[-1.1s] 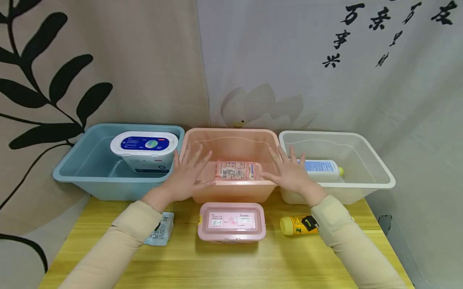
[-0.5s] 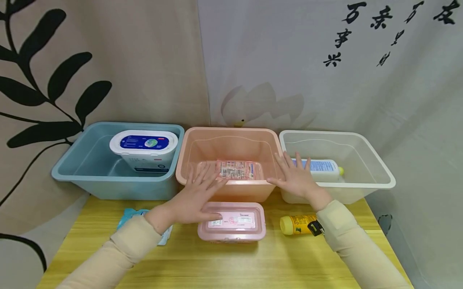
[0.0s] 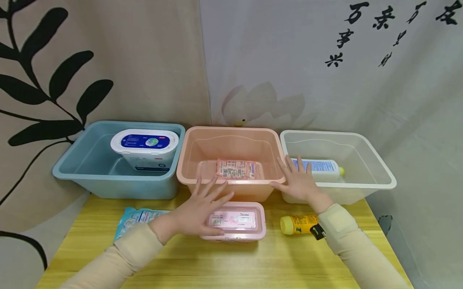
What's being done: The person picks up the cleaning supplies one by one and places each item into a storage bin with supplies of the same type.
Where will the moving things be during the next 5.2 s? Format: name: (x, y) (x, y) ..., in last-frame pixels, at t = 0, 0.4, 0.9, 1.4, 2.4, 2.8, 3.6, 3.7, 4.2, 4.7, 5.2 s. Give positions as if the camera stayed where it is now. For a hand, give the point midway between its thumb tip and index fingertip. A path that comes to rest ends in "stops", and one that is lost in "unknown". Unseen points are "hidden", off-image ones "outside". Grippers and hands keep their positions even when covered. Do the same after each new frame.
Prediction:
pink lidded plastic box: (232, 222) (232, 222) (232, 222) (232, 222) (232, 222) (232, 221) (228, 220) (226, 221) (212, 215) (196, 208) (170, 202)
left hand: (226, 212) (229, 222) (231, 228) unknown

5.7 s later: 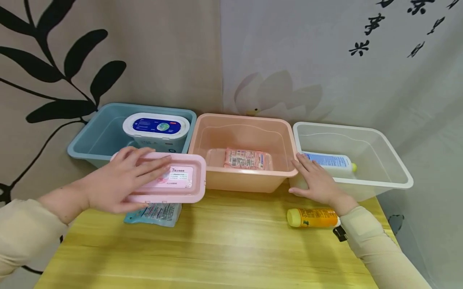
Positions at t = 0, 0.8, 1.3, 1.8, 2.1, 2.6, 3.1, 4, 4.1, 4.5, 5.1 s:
pink lidded plastic box: (159, 177) (143, 143) (142, 136) (147, 137) (147, 135) (146, 132) (145, 135) (147, 143) (148, 143) (151, 151) (151, 151)
left hand: (157, 186) (145, 153) (143, 145) (149, 146) (148, 142) (149, 138) (146, 139) (148, 144) (149, 144) (149, 144) (151, 137)

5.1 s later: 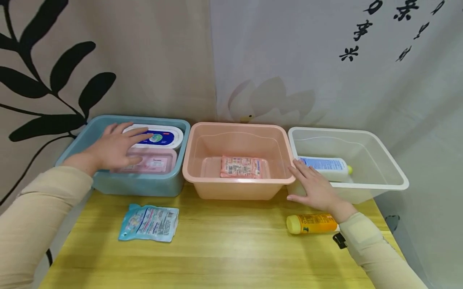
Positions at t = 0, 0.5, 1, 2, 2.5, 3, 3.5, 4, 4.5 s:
light blue refill pouch: (150, 223) (150, 223) (150, 223) (150, 223) (150, 223) (150, 223) (152, 223) (158, 221) (161, 219)
left hand: (144, 148) (143, 161) (142, 186) (151, 224) (156, 229) (160, 227) (164, 227) (169, 223) (173, 221)

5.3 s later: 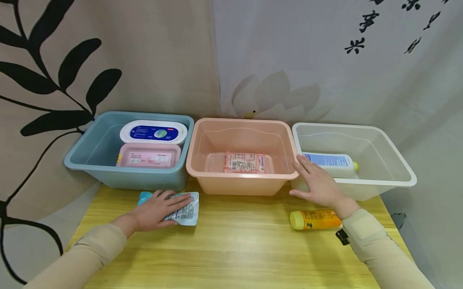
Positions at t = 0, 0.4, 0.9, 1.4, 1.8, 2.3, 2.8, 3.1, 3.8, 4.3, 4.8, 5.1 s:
light blue refill pouch: (169, 209) (169, 207) (170, 204) (169, 200) (169, 199) (174, 189) (182, 180) (188, 175) (202, 162) (213, 156) (223, 153) (226, 154)
left hand: (182, 211) (182, 211) (184, 208) (183, 205) (183, 203) (189, 195) (196, 186) (203, 180) (215, 167) (227, 160) (237, 157) (239, 156)

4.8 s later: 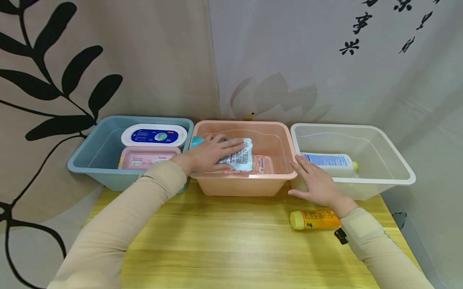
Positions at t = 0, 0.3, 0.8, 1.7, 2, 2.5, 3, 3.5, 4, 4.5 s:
light blue refill pouch: (221, 154) (224, 154) (226, 156) (225, 154) (225, 155) (227, 169) stops
left hand: (235, 157) (237, 157) (239, 158) (238, 156) (238, 158) (237, 151) (230, 150) (219, 152) (205, 157) (196, 164)

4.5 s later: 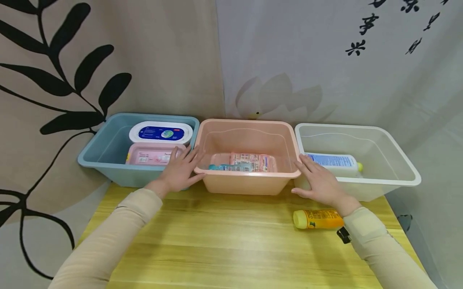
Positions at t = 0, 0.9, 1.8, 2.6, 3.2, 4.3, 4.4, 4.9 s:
yellow-orange dish soap bottle: (330, 218) (330, 218) (330, 218) (330, 218) (331, 218) (334, 219) (336, 219) (343, 216)
right hand: (289, 175) (325, 189) (348, 215) (343, 215) (338, 215) (347, 222) (350, 221) (359, 220)

